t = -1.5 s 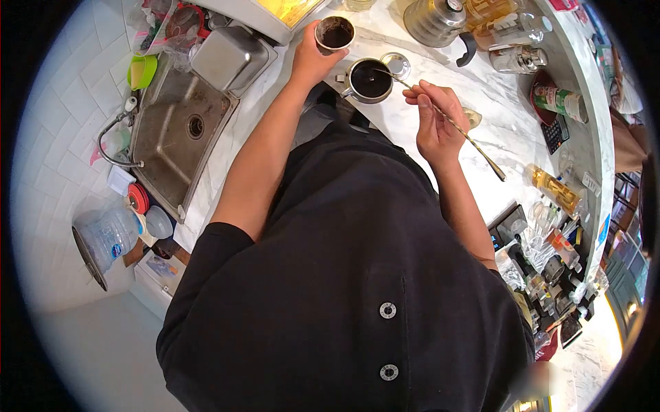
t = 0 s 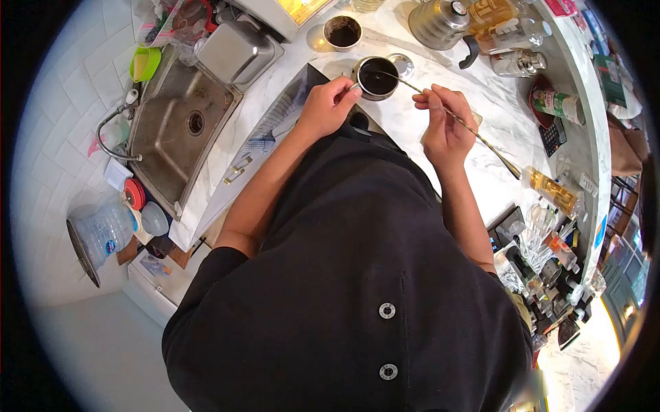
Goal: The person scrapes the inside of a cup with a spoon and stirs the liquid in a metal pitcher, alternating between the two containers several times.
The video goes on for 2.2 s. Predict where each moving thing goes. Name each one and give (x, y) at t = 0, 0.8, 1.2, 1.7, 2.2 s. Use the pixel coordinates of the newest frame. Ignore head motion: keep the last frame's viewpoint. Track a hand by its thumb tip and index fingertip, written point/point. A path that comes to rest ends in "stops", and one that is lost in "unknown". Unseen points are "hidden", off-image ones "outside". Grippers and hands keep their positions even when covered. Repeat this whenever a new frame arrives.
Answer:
long metal bar spoon: (454, 116) (473, 73) outside outside outside
left hand: (358, 93)/(353, 94) (331, 86)/(325, 77) (321, 66)/(310, 52) (349, 58)/(325, 25) (347, 54)/(326, 32)
right hand: (433, 98)/(432, 85) (466, 63)/(481, 48) outside (324, 1)/outside (316, 3)/outside

